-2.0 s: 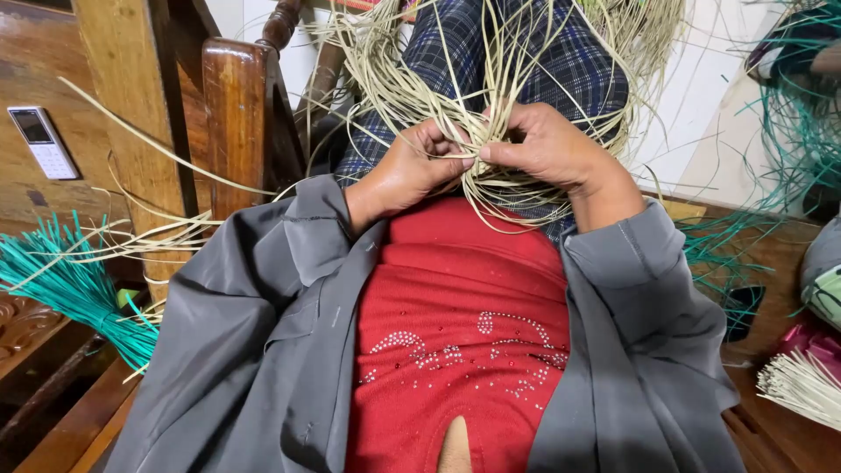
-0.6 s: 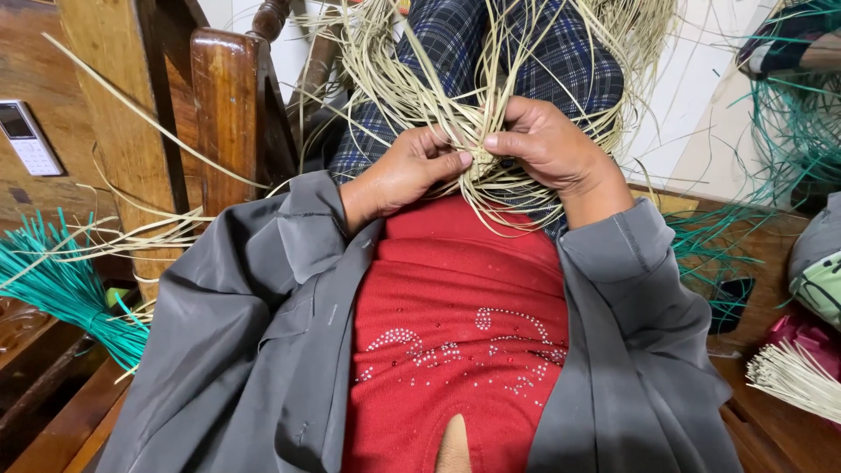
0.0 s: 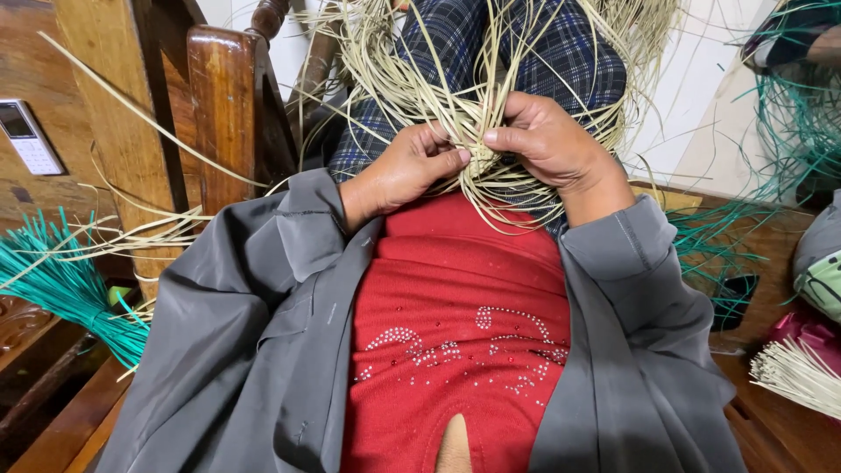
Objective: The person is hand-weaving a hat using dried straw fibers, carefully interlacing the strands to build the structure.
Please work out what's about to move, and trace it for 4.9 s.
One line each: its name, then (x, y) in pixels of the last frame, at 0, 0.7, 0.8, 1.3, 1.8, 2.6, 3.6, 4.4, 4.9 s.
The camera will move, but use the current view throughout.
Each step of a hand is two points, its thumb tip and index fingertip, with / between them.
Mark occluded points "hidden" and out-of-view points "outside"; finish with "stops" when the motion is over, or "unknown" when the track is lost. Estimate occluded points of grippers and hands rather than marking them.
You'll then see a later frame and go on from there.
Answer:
partly woven straw hat: (480, 154) (476, 149) (477, 148) (483, 144) (477, 145) (479, 138) (472, 147) (474, 144) (476, 133)
left hand: (478, 152)/(484, 145) (463, 135)/(462, 146) (462, 132)/(459, 145) (463, 140)/(464, 150) (472, 123)/(475, 134) (466, 135)/(473, 131) (461, 146)/(468, 138) (462, 149)/(465, 138) (459, 135)/(443, 140)
right hand: (483, 139)/(473, 115) (475, 126)/(467, 110) (476, 117)/(471, 110) (479, 107)/(481, 108) (483, 117)/(483, 116) (485, 113)/(479, 97) (460, 179)/(478, 146) (480, 135)/(484, 133) (666, 47)/(554, 36)

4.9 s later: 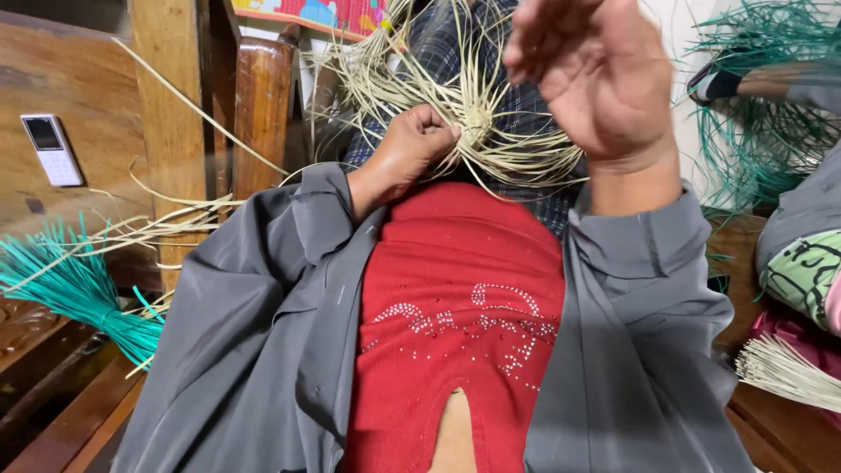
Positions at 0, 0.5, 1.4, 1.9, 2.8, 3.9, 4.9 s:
partly woven straw hat: (473, 127) (457, 125) (462, 125) (463, 122) (462, 125) (450, 126) (457, 120)
left hand: (459, 131)/(445, 134) (450, 131)/(443, 126) (440, 126)/(434, 137) (447, 136)/(443, 133) (443, 127)/(435, 131) stops
right hand: (618, 1)/(542, 5) (462, 130)/(456, 126) (513, 134)/(519, 139) (458, 157)/(464, 156) (568, 30)/(575, 45) (445, 125)/(447, 117) (799, 161)/(805, 143)

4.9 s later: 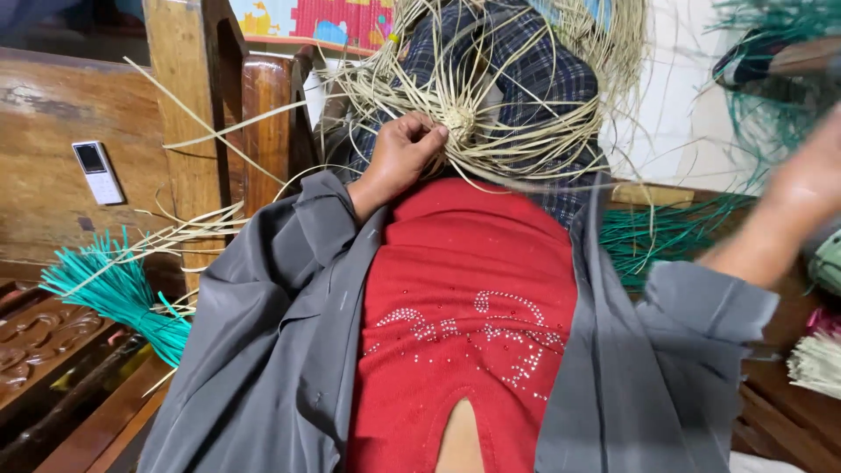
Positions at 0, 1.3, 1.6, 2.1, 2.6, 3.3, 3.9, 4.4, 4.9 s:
left hand: (443, 127)/(439, 128) (431, 110)/(425, 146) (429, 106)/(423, 115) (448, 130)/(443, 128) (456, 129)/(451, 133) (451, 107)/(426, 126) (457, 129)/(455, 135) (454, 127)/(455, 131) (448, 126)/(452, 117)
right hand: (827, 138)/(832, 117) (450, 136)/(443, 129) (454, 119)/(455, 113) (468, 103)/(470, 100) (484, 83)/(493, 79) (558, 14)/outside (477, 149)/(483, 141) (471, 137)/(476, 134) (474, 129)/(477, 129)

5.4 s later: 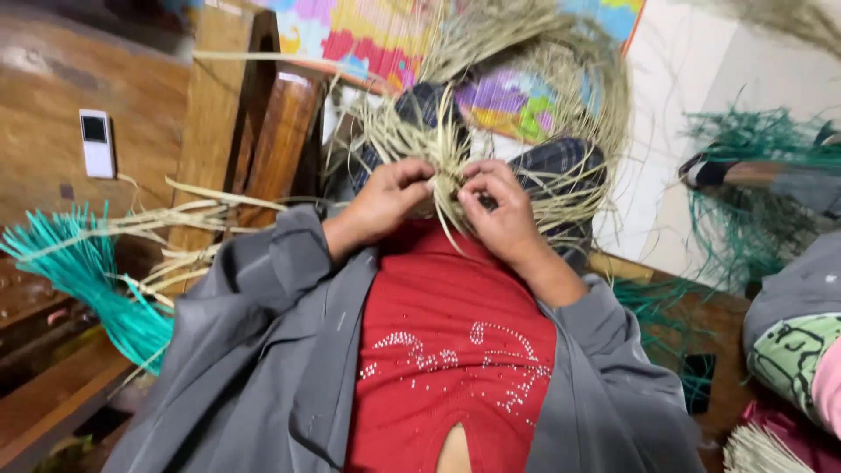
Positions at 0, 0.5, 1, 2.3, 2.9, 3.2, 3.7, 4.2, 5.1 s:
partly woven straw hat: (447, 183) (439, 177) (432, 161) (431, 165) (431, 163) (429, 162) (436, 166) (435, 161) (434, 173)
left hand: (431, 185)/(439, 176) (427, 177)/(432, 173) (420, 162)/(424, 155) (421, 170)/(427, 172) (420, 168)/(426, 170) (420, 164)/(429, 162) (424, 169)/(426, 169) (424, 158)/(414, 175) (427, 171)/(428, 174)
right hand: (460, 193)/(465, 193) (450, 191)/(453, 189) (446, 177)/(447, 170) (419, 151)/(418, 149) (421, 152)/(421, 151) (419, 155)/(419, 151) (448, 170)/(447, 170) (685, 194)/(705, 207) (438, 177)/(443, 171)

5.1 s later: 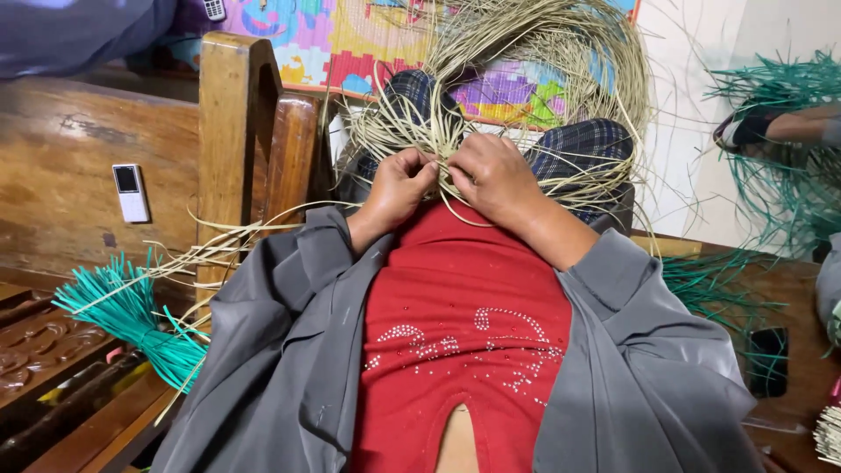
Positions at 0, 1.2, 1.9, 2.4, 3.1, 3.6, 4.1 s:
right hand: (448, 171)/(453, 165) (431, 201)/(453, 193) (445, 191)/(462, 194) (451, 198)/(471, 202) (440, 195)/(460, 198) (442, 193)/(459, 194) (455, 182)/(449, 168)

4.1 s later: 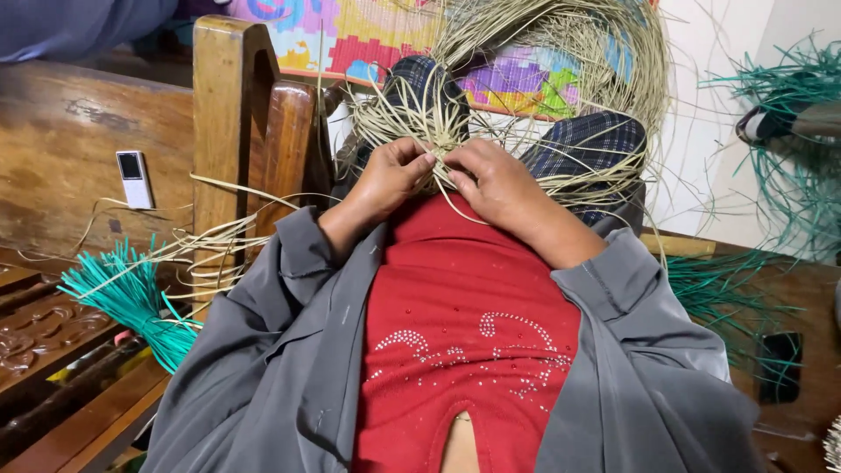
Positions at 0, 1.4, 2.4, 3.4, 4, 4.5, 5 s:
right hand: (451, 173)/(446, 159) (457, 158)/(450, 149) (445, 171)/(447, 172) (431, 159)/(433, 150) (456, 165)/(454, 162) (457, 168)/(467, 170) (443, 118)/(432, 104)

